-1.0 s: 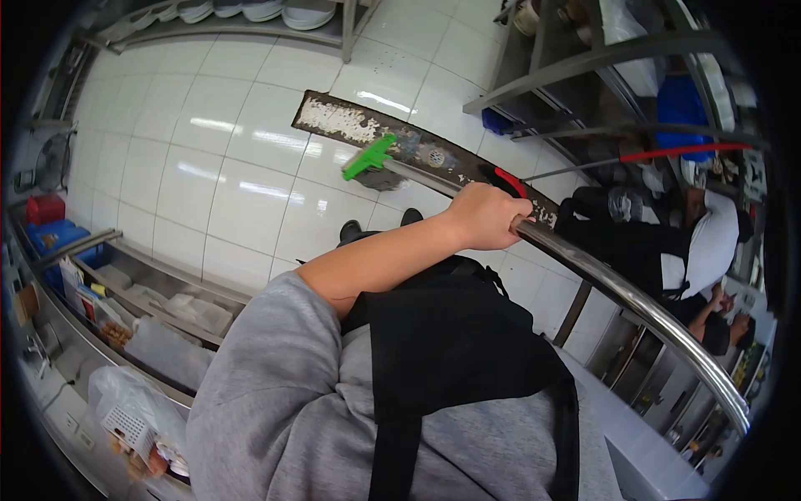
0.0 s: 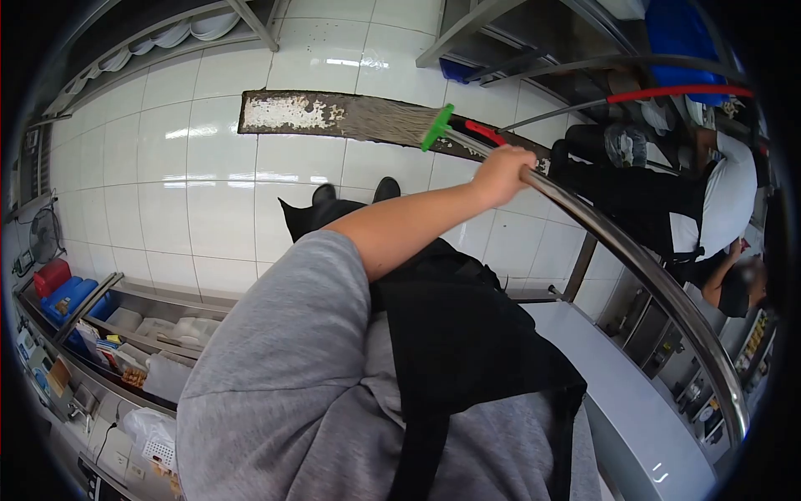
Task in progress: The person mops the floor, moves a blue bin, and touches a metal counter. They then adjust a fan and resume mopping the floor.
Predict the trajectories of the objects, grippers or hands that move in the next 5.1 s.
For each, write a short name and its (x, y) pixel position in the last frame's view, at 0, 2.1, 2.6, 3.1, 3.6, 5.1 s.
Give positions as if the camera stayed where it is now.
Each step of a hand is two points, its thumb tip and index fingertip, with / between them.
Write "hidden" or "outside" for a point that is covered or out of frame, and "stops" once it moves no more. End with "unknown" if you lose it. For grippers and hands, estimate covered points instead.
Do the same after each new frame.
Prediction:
string mop with green clamp and metal handle: (498, 159) (392, 67) (398, 64) (404, 62) (430, 53) outside
left hand: (526, 177)/(524, 165) (454, 108)/(437, 103) unknown

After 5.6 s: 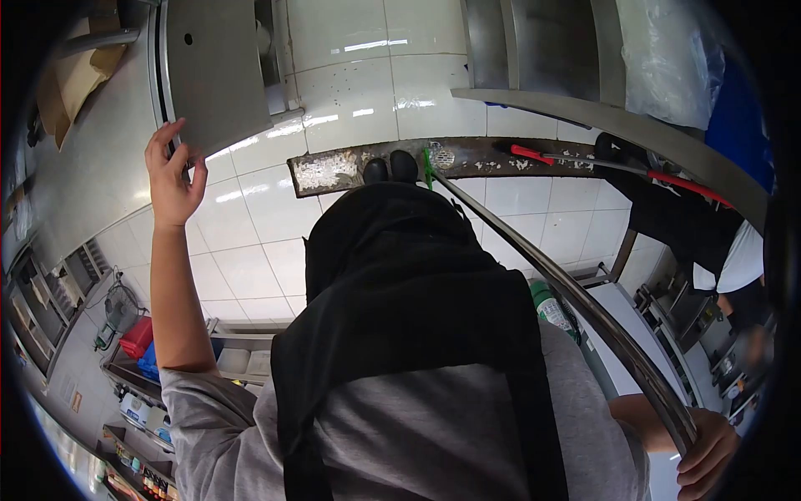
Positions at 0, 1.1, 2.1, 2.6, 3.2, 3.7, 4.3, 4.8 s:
string mop with green clamp and metal handle: (507, 233) (546, 225) (551, 237) (506, 239) (512, 238) (525, 263) (582, 448) (547, 438)
left hand: (197, 153)/(193, 150) (200, 146)/(195, 149) (203, 147)/(195, 152) (202, 149)/(193, 151) (202, 148)/(191, 150) (200, 149)/(191, 155) (477, 300)/(494, 274) (510, 344)/(507, 340)

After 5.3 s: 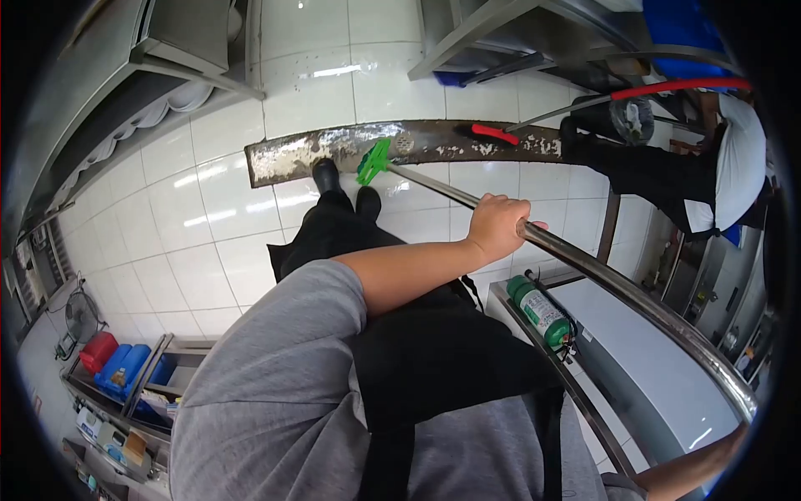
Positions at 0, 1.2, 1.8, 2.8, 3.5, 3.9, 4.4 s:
string mop with green clamp and metal handle: (473, 203) (426, 164) (402, 81) (410, 7) outside (389, 8) (403, 10)
left hand: (525, 218)/(515, 222) (157, 38)/(163, 14) (154, 37)/(157, 22) stops

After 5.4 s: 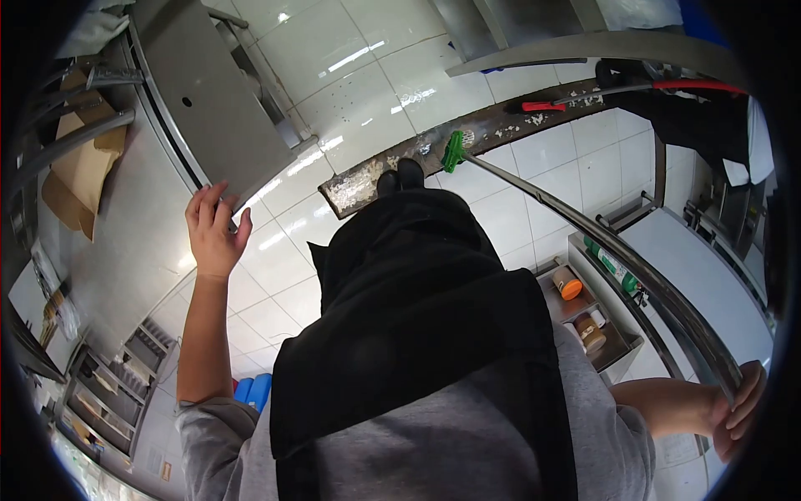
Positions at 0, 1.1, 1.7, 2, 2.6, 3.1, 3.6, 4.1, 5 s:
string mop with green clamp and metal handle: (548, 200) (571, 211) (572, 220) (554, 246) (489, 358) (435, 425) (328, 470) (315, 469) (284, 418)

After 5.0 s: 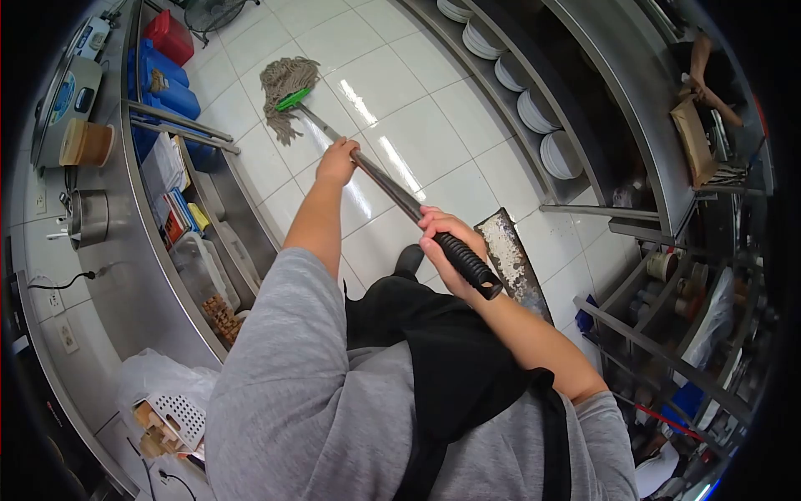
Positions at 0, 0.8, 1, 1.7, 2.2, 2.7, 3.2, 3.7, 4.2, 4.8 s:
string mop with green clamp and metal handle: (363, 162) (445, 221) (426, 177) (475, 155) (572, 261) (516, 239) (450, 333) (574, 361) (563, 382) (478, 467)
left hand: (356, 157)/(356, 145) (424, 204)/(417, 199) (414, 157)/(404, 157) (455, 165)/(460, 144) (546, 270)/(549, 265) (492, 239)/(479, 232) (402, 313)/(394, 303) (542, 320)/(545, 312) (557, 346)/(559, 341) (459, 420)/(453, 421)
right hand: (425, 240)/(430, 235) (589, 357)/(599, 356) (535, 286)/(542, 283) (575, 305)/(580, 302) (651, 487)/(659, 476) (660, 466)/(693, 418) (584, 376)/(590, 367) (648, 455)/(649, 453) (613, 493)/(614, 489) outside

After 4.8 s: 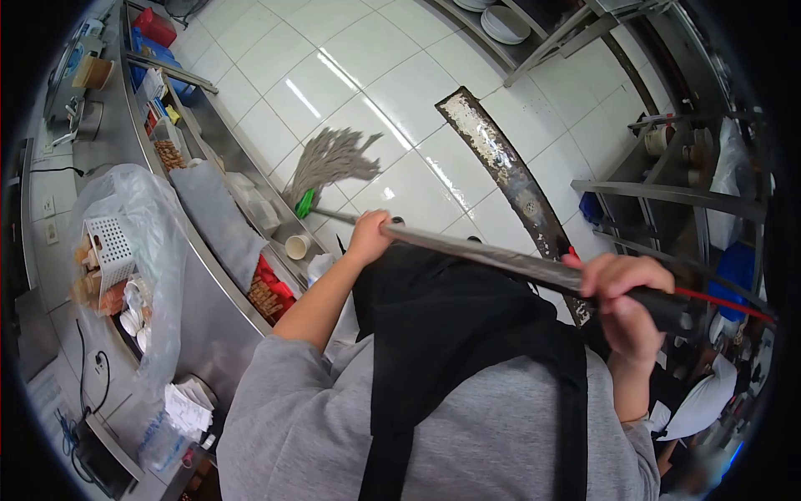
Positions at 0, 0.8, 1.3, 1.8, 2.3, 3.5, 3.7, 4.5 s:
string mop with green clamp and metal handle: (400, 233) (589, 307) (525, 371) (594, 349) (594, 356) (574, 400) (580, 368) (585, 406)
left hand: (399, 226)/(388, 224) (582, 280)/(578, 271) (531, 331)/(517, 327) (565, 306)/(554, 315) (596, 282)/(581, 287) (560, 347)/(557, 356) (568, 295)/(559, 305) (579, 358)/(575, 363)
right hand: (622, 304)/(615, 290) (693, 466)/(697, 457) (713, 423)/(716, 414) (723, 377)/(724, 374) (685, 461)/(685, 463) (708, 433)/(709, 428) unknown

